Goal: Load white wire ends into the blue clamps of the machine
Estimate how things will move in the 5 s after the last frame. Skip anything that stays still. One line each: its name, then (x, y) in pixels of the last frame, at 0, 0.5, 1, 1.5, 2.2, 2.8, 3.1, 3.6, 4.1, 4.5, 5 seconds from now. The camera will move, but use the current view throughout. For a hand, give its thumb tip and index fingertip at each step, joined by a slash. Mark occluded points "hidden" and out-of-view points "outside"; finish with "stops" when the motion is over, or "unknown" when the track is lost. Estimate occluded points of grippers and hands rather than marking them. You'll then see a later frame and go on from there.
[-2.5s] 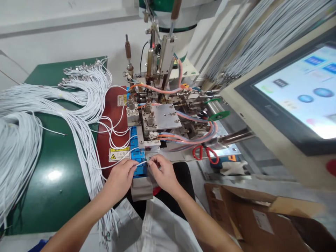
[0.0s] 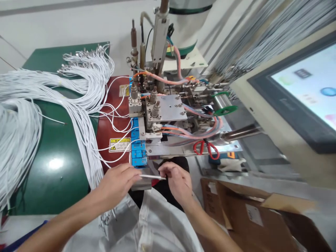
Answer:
white wire: (147, 176) (151, 168) (148, 164) (146, 163) (145, 165) (144, 164) (144, 163) (140, 156) (138, 154) (138, 154) (129, 144)
left hand: (138, 176)/(141, 175) (152, 170)/(154, 169) (146, 167)/(150, 166) (144, 165)/(147, 167) (144, 169)/(146, 168) (141, 167)/(143, 168) (141, 167)/(144, 167) (133, 158)/(137, 158) (130, 155)/(135, 156) (130, 157)/(135, 156) (114, 194)/(114, 191)
right hand: (172, 166)/(160, 170) (158, 165)/(153, 165) (152, 164)/(150, 166) (151, 162)/(150, 166) (150, 164)/(149, 168) (150, 163)/(147, 169) (149, 161)/(148, 165) (152, 154)/(151, 159) (150, 152)/(149, 157) (149, 149)/(151, 159) (166, 151)/(162, 160)

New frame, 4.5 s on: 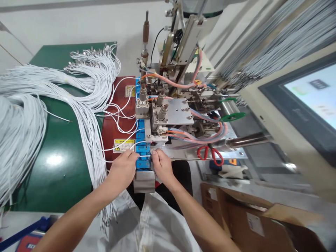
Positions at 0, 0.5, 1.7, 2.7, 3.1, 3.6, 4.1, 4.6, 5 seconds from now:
white wire: (143, 156) (135, 145) stops
white wire: hidden (111, 196) (149, 180) (153, 165) (153, 164) (149, 170) (148, 163) (146, 160) (145, 157)
left hand: (134, 159)/(139, 158) (117, 195)/(117, 192) (142, 176)/(148, 176) (151, 166)/(154, 167) (149, 166)/(151, 167) (145, 172)/(148, 177) (145, 166)/(147, 168) (142, 162)/(146, 160) (137, 158)/(141, 157)
right hand: (153, 151)/(155, 161) (172, 155)/(167, 163) (159, 180)/(156, 178) (157, 165)/(156, 168) (157, 164)/(155, 169) (153, 169)/(152, 174) (153, 162)/(151, 164) (155, 158)/(154, 162) (154, 156)/(152, 160)

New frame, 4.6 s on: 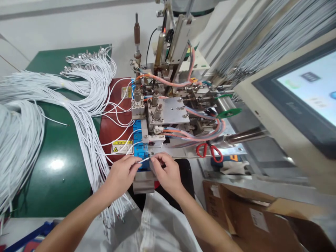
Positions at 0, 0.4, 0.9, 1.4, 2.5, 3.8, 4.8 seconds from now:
white wire: (143, 160) (143, 158) (142, 156) (142, 157) (132, 146) stops
left hand: (140, 163)/(144, 161) (135, 159)/(140, 158) (135, 158)/(140, 159) (133, 159)/(139, 159) (148, 172)/(152, 166) (146, 166)/(147, 167) (144, 167)/(146, 169)
right hand: (153, 158)/(152, 162) (152, 157)/(151, 160) (152, 151)/(152, 160) (152, 151)/(154, 160) (160, 169)/(157, 171) (153, 164)/(152, 167) (152, 165)/(151, 172)

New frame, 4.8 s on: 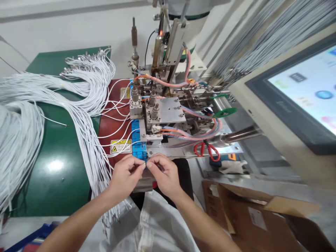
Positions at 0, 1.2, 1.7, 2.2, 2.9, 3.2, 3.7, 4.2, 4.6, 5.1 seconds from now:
white wire: (144, 163) (140, 156) (140, 155) (130, 145) stops
white wire: hidden hidden hidden (115, 187) (149, 165) (150, 164) (149, 167) (147, 164) stops
left hand: (142, 165)/(144, 167) (133, 157)/(137, 158) (133, 157)/(137, 159) (117, 189)/(116, 195) (151, 167)/(155, 160) (149, 166)/(153, 159) (150, 172)/(150, 172) (145, 166)/(147, 172) (144, 165)/(147, 166) (144, 166)/(146, 166)
right hand: (149, 163)/(149, 170) (152, 155)/(150, 159) (149, 151)/(151, 161) (168, 147)/(163, 156) (156, 164)/(153, 164) (154, 164)/(153, 166) (153, 166)/(151, 167) (151, 163)/(149, 166) stops

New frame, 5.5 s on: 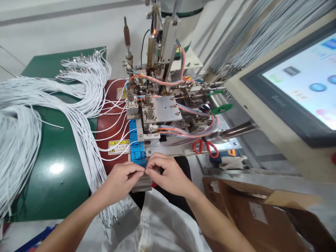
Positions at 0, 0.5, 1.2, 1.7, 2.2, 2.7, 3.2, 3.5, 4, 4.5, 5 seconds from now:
white wire: (144, 171) (144, 162) (138, 156) (138, 156) (137, 152) (128, 145) stops
white wire: hidden hidden hidden hidden hidden (129, 194) (127, 194) (126, 187) (143, 171) (146, 163) (146, 163)
left hand: (141, 172)/(147, 174) (141, 165)/(143, 164) (131, 158)/(136, 157) (131, 156)/(136, 158) (127, 162)/(134, 154) (122, 190)/(121, 195) (129, 194)/(128, 196) (123, 183)/(126, 183) (129, 171)/(131, 170) (145, 165)/(149, 165) (145, 166)/(148, 169)
right hand: (148, 169)/(148, 175) (150, 161)/(148, 162) (149, 155)/(148, 159) (148, 151)/(148, 159) (156, 147)/(154, 154) (165, 149)/(160, 158) (168, 163)/(158, 167) (169, 160)/(159, 166) (170, 165)/(158, 166) (156, 161)/(152, 160) (151, 162)/(149, 165)

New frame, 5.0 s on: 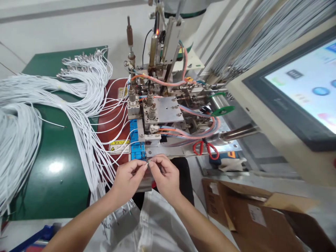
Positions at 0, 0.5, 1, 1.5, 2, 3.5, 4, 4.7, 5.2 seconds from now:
white wire: (146, 163) (144, 165) (143, 163) (143, 161) (139, 156) (129, 146) stops
white wire: hidden hidden hidden hidden hidden (139, 186) (148, 165) (147, 162) (145, 161)
left hand: (145, 166)/(148, 169) (143, 166)/(147, 169) (141, 166)/(144, 166) (140, 165)/(143, 160) (132, 157)/(136, 158) (130, 183)/(129, 186) (148, 166)/(153, 158) (146, 164)/(147, 165) (143, 163)/(144, 163)
right hand: (151, 162)/(149, 165) (150, 163)/(149, 167) (147, 162)/(146, 169) (151, 159)/(149, 163) (150, 156)/(149, 159) (164, 153)/(159, 163) (155, 162)/(154, 165) (152, 161)/(150, 164) (149, 160)/(148, 164)

